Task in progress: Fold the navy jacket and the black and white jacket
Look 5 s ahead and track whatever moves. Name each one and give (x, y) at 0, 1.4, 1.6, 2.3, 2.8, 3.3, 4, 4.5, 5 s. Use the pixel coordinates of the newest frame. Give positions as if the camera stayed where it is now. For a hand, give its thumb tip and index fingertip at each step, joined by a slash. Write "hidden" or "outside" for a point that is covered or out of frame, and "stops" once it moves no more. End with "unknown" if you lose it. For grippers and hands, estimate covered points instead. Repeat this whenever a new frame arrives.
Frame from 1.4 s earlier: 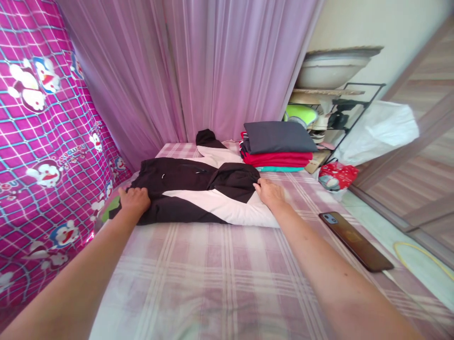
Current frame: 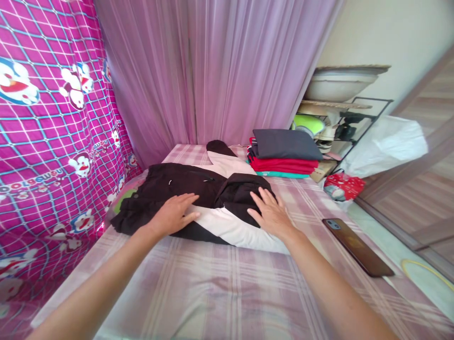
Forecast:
left hand: (199, 213)/(198, 198) (220, 228)/(220, 208) (221, 224)/(219, 205) (181, 214)/(181, 203) (191, 205)/(190, 187) (211, 192)/(216, 184) (155, 204)/(167, 200) (161, 216)/(170, 215) (198, 198)/(197, 189)
right hand: (251, 208)/(252, 193) (291, 138)/(291, 140) unknown

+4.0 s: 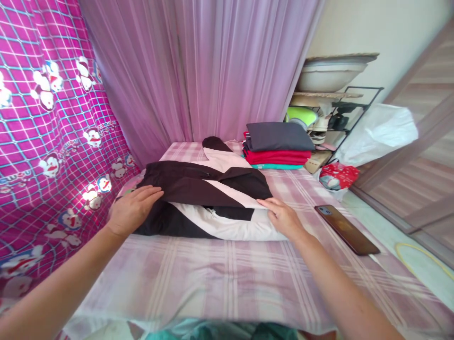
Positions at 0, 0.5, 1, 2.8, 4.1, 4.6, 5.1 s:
left hand: (152, 199)/(165, 195) (160, 211)/(168, 210) (195, 193)/(194, 184) (181, 161)/(181, 158) (197, 195)/(195, 185) (197, 197)/(194, 188) (198, 198)/(195, 189)
right hand: (271, 212)/(255, 202) (259, 208)/(248, 191) (205, 208)/(205, 196) (245, 184)/(245, 189) (199, 200)/(198, 190) (235, 206)/(233, 194) (234, 170)/(236, 162)

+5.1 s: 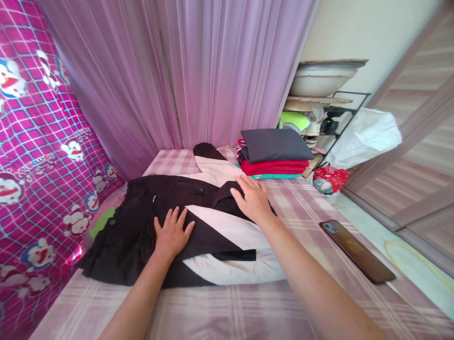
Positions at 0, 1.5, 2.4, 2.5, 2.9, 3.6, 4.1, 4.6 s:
black and white jacket: (195, 225) (191, 211) (191, 211) (191, 211) (192, 214) (193, 222) (194, 219) (195, 218)
left hand: (191, 222)/(187, 210) (188, 184)/(180, 180) (161, 181)/(153, 178) (162, 182)/(154, 178) (163, 182)/(157, 178) (194, 188)/(195, 181) (198, 174)/(193, 178) (207, 166)/(206, 170)
right hand: (233, 189)/(233, 178) (215, 187)/(216, 183) (218, 188)/(217, 185) (219, 186)/(219, 185) (234, 179)/(234, 179) (214, 188)/(213, 185) (216, 186)/(215, 183) (216, 186)/(215, 182)

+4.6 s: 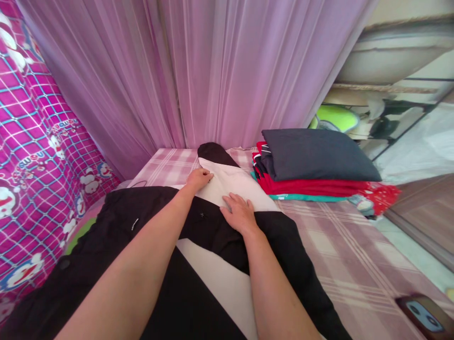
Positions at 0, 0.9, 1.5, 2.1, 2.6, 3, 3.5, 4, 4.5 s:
left hand: (211, 176)/(210, 179) (202, 202)/(203, 192) (182, 196)/(179, 188) (191, 203)/(192, 205) (192, 217)/(190, 216) (190, 218)/(189, 218) (201, 215)/(199, 216) (191, 213)/(191, 214) (193, 213)/(191, 213)
right hand: (222, 207)/(222, 199) (222, 208)/(222, 200) (223, 208)/(223, 200) (223, 208)/(223, 200) (223, 208)/(223, 200) (214, 211)/(208, 208) (202, 218)/(200, 217) (211, 217)/(207, 219) (215, 220)/(213, 222)

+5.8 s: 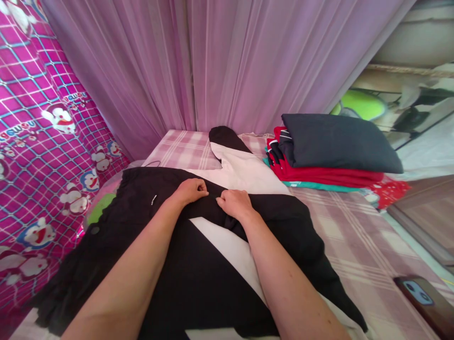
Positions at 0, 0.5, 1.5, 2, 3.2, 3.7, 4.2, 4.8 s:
left hand: (207, 194)/(204, 194) (199, 191)/(204, 189) (206, 191)/(202, 193) (205, 192)/(205, 192) (216, 202)/(212, 200) (207, 194)/(207, 195) (207, 195)/(205, 196) (206, 192)/(204, 193)

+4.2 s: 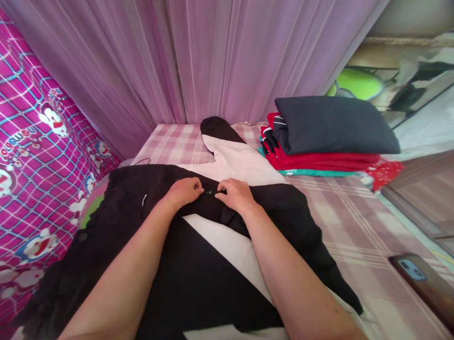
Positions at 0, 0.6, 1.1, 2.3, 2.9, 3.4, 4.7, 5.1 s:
left hand: (200, 190)/(199, 191) (199, 187)/(198, 188) (204, 184)/(198, 191) (197, 183)/(194, 183) (197, 183)/(193, 183) (196, 180)/(191, 172) (196, 180)/(192, 173) (196, 178)/(192, 168)
right hand: (216, 195)/(217, 192) (216, 194)/(218, 193) (215, 194)/(210, 184) (213, 192)/(213, 194) (213, 194)/(216, 192) (240, 167)/(245, 160) (244, 178)/(245, 174) (247, 181)/(246, 174)

